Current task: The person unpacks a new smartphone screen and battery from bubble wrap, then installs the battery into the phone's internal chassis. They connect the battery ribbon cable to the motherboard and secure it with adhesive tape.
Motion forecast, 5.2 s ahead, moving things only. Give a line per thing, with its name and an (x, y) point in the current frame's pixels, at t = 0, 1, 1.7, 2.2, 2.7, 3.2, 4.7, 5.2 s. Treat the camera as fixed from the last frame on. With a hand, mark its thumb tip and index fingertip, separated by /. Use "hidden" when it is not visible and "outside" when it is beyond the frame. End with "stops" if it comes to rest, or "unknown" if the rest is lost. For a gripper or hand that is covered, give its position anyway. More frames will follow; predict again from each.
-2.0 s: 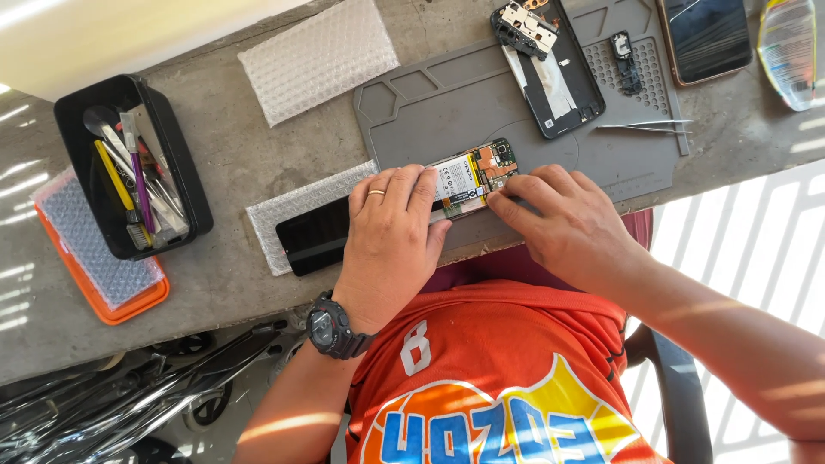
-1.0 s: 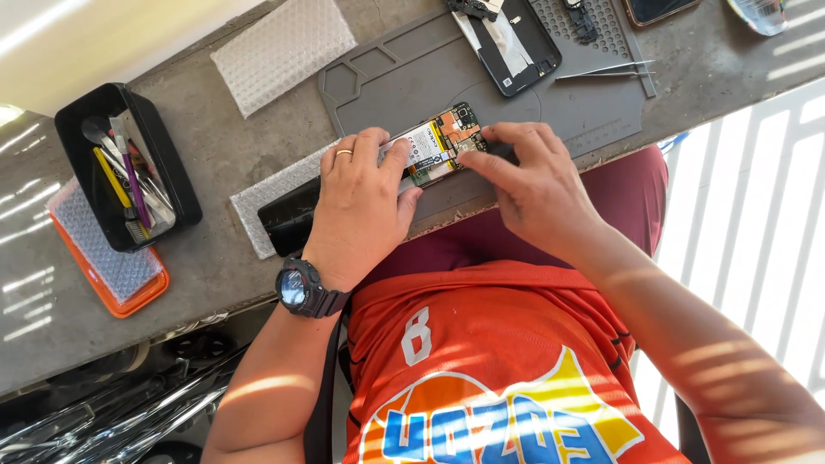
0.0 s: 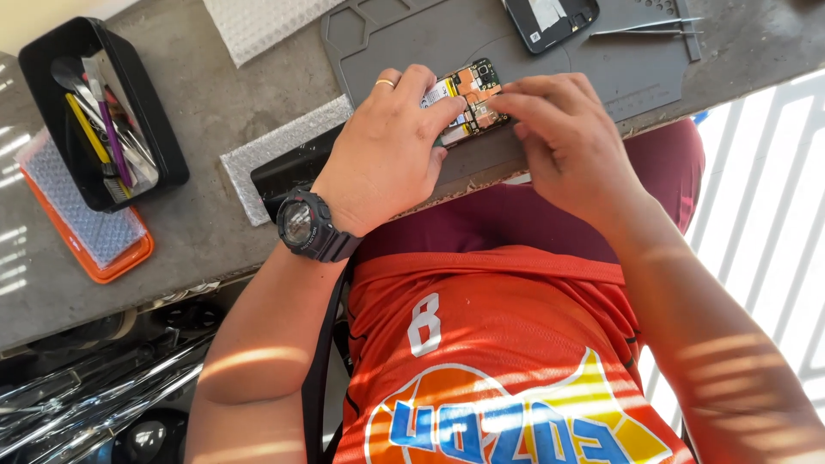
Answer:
opened smartphone chassis with battery: (440, 108) (433, 102) (419, 92) (418, 92) (424, 112) stops
left hand: (439, 150)/(463, 103) (432, 124)/(463, 102) (420, 133)/(454, 87) (441, 125)/(447, 75) (446, 133)/(447, 75) (448, 142)/(445, 76) stops
right hand: (537, 123)/(491, 105) (513, 97)/(495, 91) (472, 76)/(457, 61) (464, 43)/(449, 42) (448, 75)/(445, 82) (451, 67)/(447, 83) stops

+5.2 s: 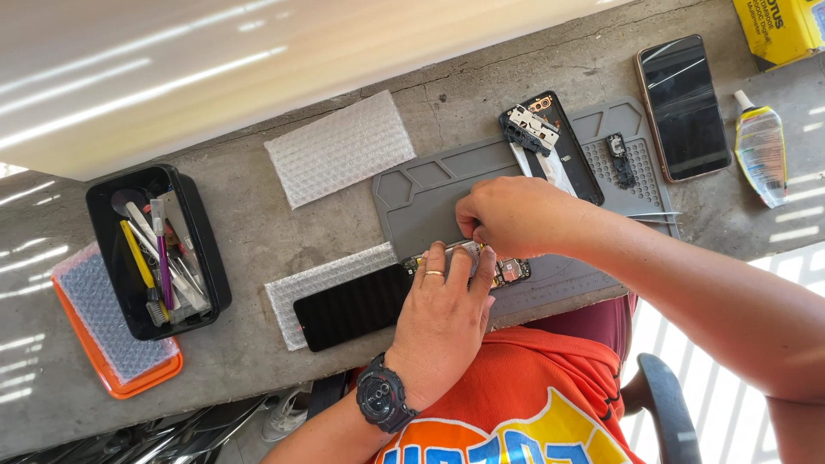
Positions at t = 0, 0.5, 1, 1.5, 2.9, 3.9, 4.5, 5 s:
left hand: (485, 297)/(489, 249) (484, 298)/(490, 253) (484, 298)/(488, 251) (486, 298)/(488, 247) (459, 220)/(459, 235) (461, 225)/(461, 229) stops
right hand: (488, 229)/(482, 241) (484, 230)/(479, 239) (485, 230)/(481, 239) (494, 220)/(493, 222) (477, 288)/(496, 248) (476, 289)/(494, 236) stops

